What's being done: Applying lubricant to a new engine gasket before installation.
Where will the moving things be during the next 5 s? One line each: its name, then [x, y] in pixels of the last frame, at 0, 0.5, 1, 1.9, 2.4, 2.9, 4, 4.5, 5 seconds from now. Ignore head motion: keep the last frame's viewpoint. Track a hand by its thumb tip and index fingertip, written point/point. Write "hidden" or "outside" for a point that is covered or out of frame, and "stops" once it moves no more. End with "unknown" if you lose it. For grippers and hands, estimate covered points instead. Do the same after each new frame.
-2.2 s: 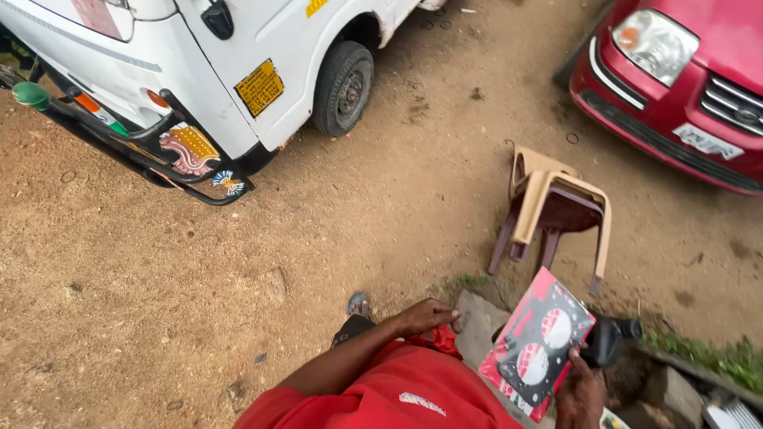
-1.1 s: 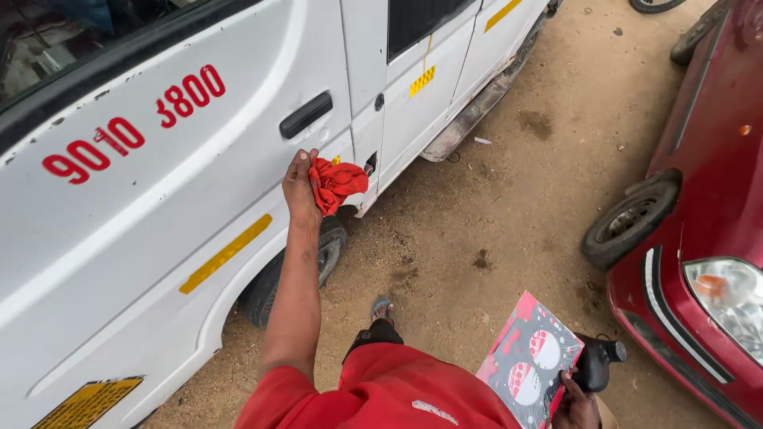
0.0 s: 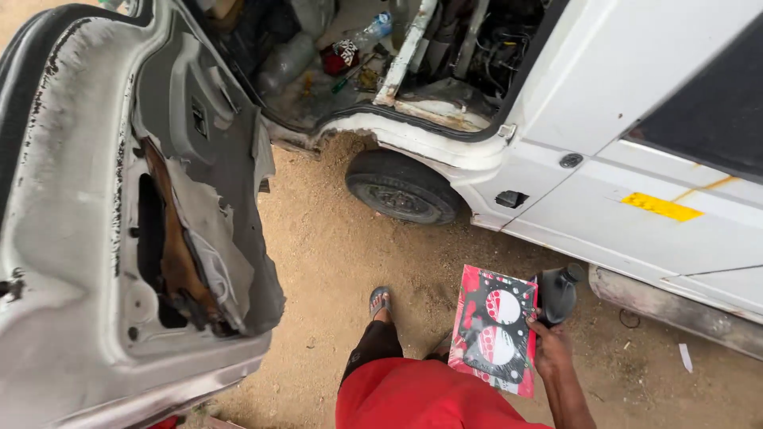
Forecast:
red cloth rag: hidden hidden [161, 351] [207, 54] [225, 24] outside outside outside outside
head gasket in red plastic-wrapped pack: [494, 330] [389, 273] [259, 188] [249, 116] [268, 102] [275, 42] outside outside outside
black engine oil bottle: [556, 294] [423, 198] [304, 103] [348, 75] [346, 94] [312, 42] stops
right hand: [529, 321]/[536, 310] [413, 242]/[418, 226] [280, 147]/[282, 129] [337, 80]/[338, 81] [348, 113]/[351, 108] [319, 95]/[310, 96] [423, 66]/[433, 60] [426, 75]/[447, 54] [413, 48]/[417, 46]

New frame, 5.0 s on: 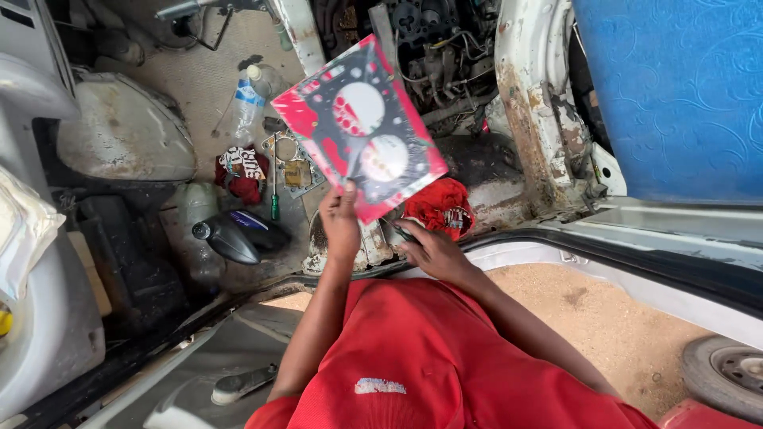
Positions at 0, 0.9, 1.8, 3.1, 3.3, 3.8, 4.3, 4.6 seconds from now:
head gasket in red plastic-wrapped pack: [360, 129] [378, 146] [359, 131] [323, 110] [310, 106] [311, 105] [334, 115] [333, 116]
small dark-handled knife: [401, 231] [466, 184] [362, 215] [454, 164] [468, 156] [422, 181] [371, 208] [407, 190]
left hand: [350, 185]/[360, 193] [332, 180]/[340, 189] [348, 176]/[340, 158] [323, 169]/[312, 150] [314, 168]/[301, 146] [324, 163]/[293, 140] [333, 167]/[308, 146] [328, 164]/[301, 142]
right hand: [401, 245]/[396, 226] [490, 215]/[479, 199] [368, 226]/[366, 215] [427, 192]/[417, 192] [477, 167]/[481, 161] [394, 199]/[393, 181] [379, 226]/[375, 207] [414, 206]/[419, 191]

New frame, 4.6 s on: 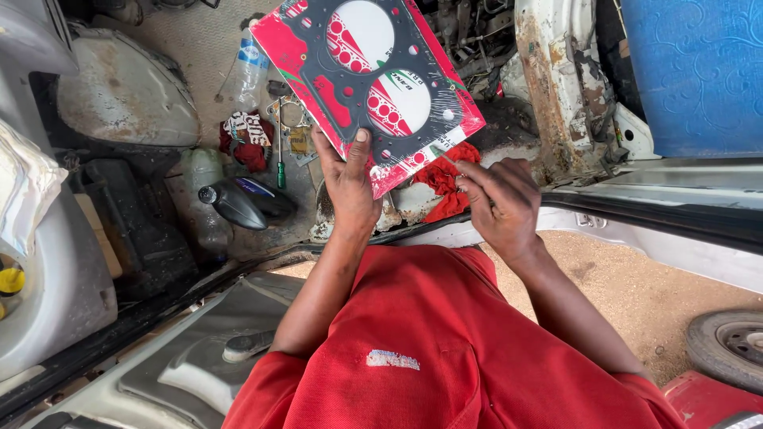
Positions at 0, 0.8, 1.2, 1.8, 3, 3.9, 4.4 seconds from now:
head gasket in red plastic-wrapped pack: [367, 77] [387, 82] [386, 70] [396, 95] [357, 99] [356, 94] [360, 86]
small dark-handled knife: [448, 160] [490, 142] [526, 147] [559, 145] [465, 191] [427, 199] [434, 220]
left hand: [362, 132]/[332, 108] [375, 136]/[346, 106] [382, 142]/[343, 101] [402, 160]/[392, 130] [347, 144]/[345, 126] [367, 140]/[369, 135] [355, 134]/[356, 118]
right hand: [455, 177]/[461, 161] [486, 147]/[498, 135] [497, 141]/[516, 128] [544, 134]/[558, 121] [455, 193]/[460, 180] [423, 203]/[418, 189] [423, 228]/[414, 223]

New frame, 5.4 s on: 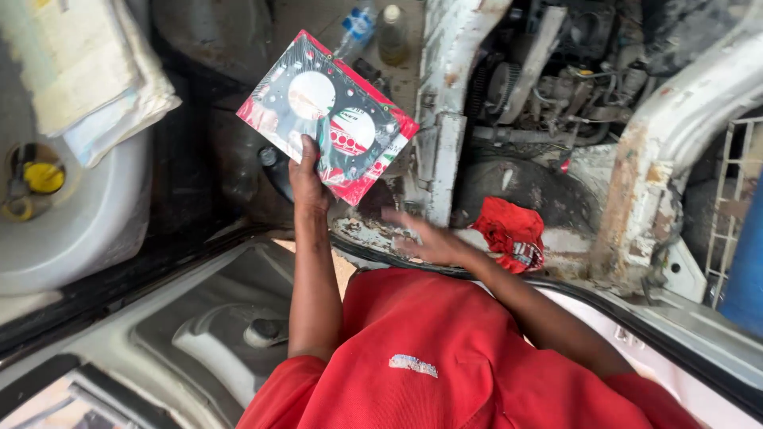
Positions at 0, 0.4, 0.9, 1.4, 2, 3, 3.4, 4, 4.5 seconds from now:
red cloth rag: [510, 232] [510, 232] [510, 232] [510, 232] [510, 232] [510, 232] [554, 228] [597, 129] [676, 40]
head gasket in red plastic-wrapped pack: [328, 117] [382, 138] [463, 163] [490, 217] [519, 216] [360, 142] [364, 150] [408, 98] [408, 98]
left hand: [304, 140]/[311, 128] [339, 138]/[363, 135] [424, 132]/[439, 146] [448, 210]/[467, 205] [476, 233]/[488, 222] [359, 160]/[349, 147] [362, 155]/[357, 147] [572, 151]/[567, 129] [562, 70]/[561, 64]
right hand: [395, 244]/[386, 212] [526, 366]/[494, 300] [503, 244]/[516, 216] [538, 219]/[539, 221] outside [548, 277]/[534, 272] [558, 255]/[559, 256] [574, 159]/[581, 146] [665, 42]/[676, 37]

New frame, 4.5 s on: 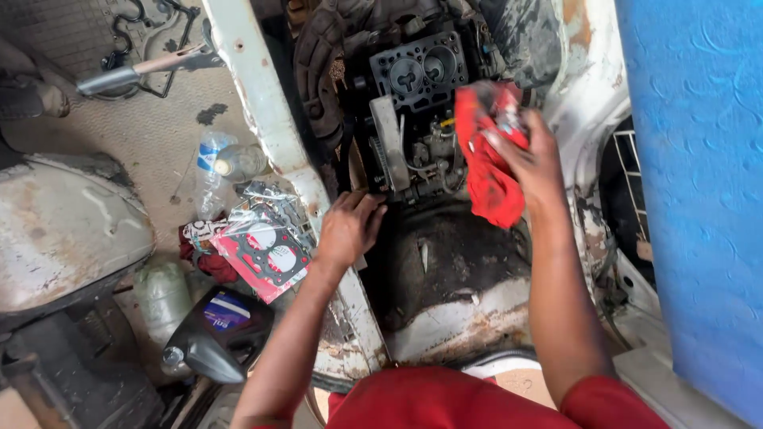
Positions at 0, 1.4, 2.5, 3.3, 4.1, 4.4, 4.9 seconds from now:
red cloth rag: [491, 153] [456, 46] [414, 279] stops
left hand: [383, 209]/[380, 199] [370, 178]/[367, 164] [341, 95]/[342, 96] [345, 76]/[342, 73] [350, 74]/[347, 70] [353, 74]/[348, 71] [362, 65]/[353, 57]
right hand: [493, 135]/[505, 122] [429, 75]/[435, 68] [386, 90]/[414, 82] [387, 97]/[419, 93] [388, 92]/[419, 92] [383, 97]/[416, 95] [454, 94]/[434, 82]

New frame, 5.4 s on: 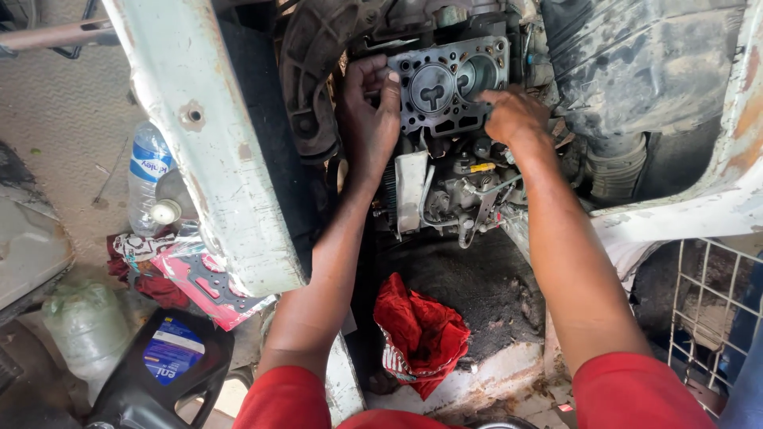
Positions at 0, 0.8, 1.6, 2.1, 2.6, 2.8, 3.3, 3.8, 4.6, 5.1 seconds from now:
red cloth rag: [421, 335] [421, 335] [421, 335] [421, 335] [421, 335] [421, 335] [442, 335] [448, 426] [437, 353] [439, 384]
black engine oil bottle: [165, 367] [165, 367] [165, 367] [165, 367] [165, 367] [165, 367] [165, 367] [165, 367] [165, 367] [210, 377]
left hand: [395, 78]/[385, 63] [387, 79]/[378, 64] [382, 83]/[373, 69] [381, 90]/[371, 76] [382, 84]/[375, 70] [370, 124]/[369, 106] [378, 413]/[377, 386] outside outside [271, 352]/[252, 356]
right hand: [504, 124]/[481, 95] [472, 76]/[465, 59] [486, 106]/[482, 94] [488, 103]/[479, 94] [495, 104]/[491, 97] [532, 128]/[517, 84] [438, 384]/[439, 377] outside [433, 413]/[425, 392] outside

